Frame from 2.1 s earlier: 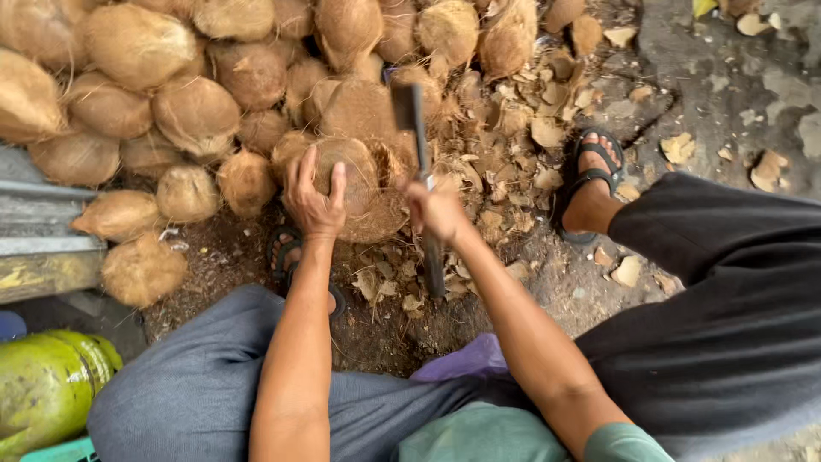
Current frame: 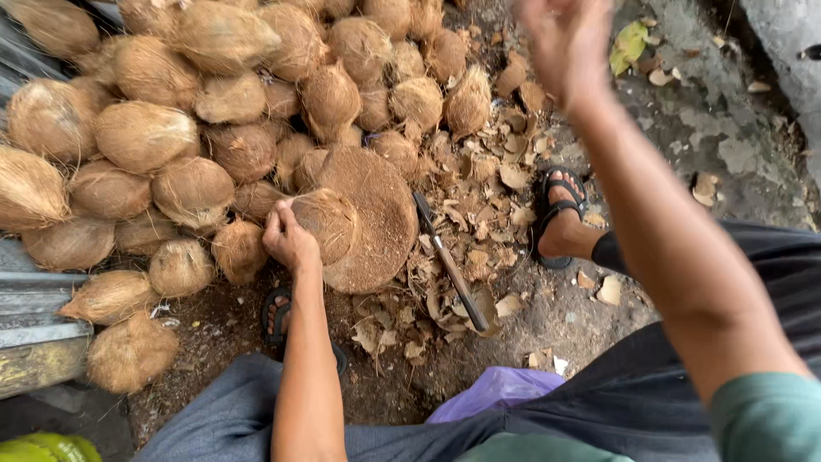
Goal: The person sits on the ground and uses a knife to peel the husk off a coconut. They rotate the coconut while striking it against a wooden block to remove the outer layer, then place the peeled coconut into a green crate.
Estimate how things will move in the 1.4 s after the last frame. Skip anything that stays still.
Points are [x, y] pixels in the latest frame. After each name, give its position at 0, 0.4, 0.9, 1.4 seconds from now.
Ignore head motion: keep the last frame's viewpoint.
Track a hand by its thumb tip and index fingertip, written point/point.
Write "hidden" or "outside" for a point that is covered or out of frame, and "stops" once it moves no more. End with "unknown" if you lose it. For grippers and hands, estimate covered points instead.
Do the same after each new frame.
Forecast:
brown fibrous coconut: [322, 225] [342, 228] [362, 234] [369, 226]
long-handled knife: [449, 262] [452, 264] [463, 241] [463, 195]
left hand: [281, 208]/[288, 202] [328, 212]/[329, 203] [391, 263]/[411, 217] [355, 226]/[333, 223]

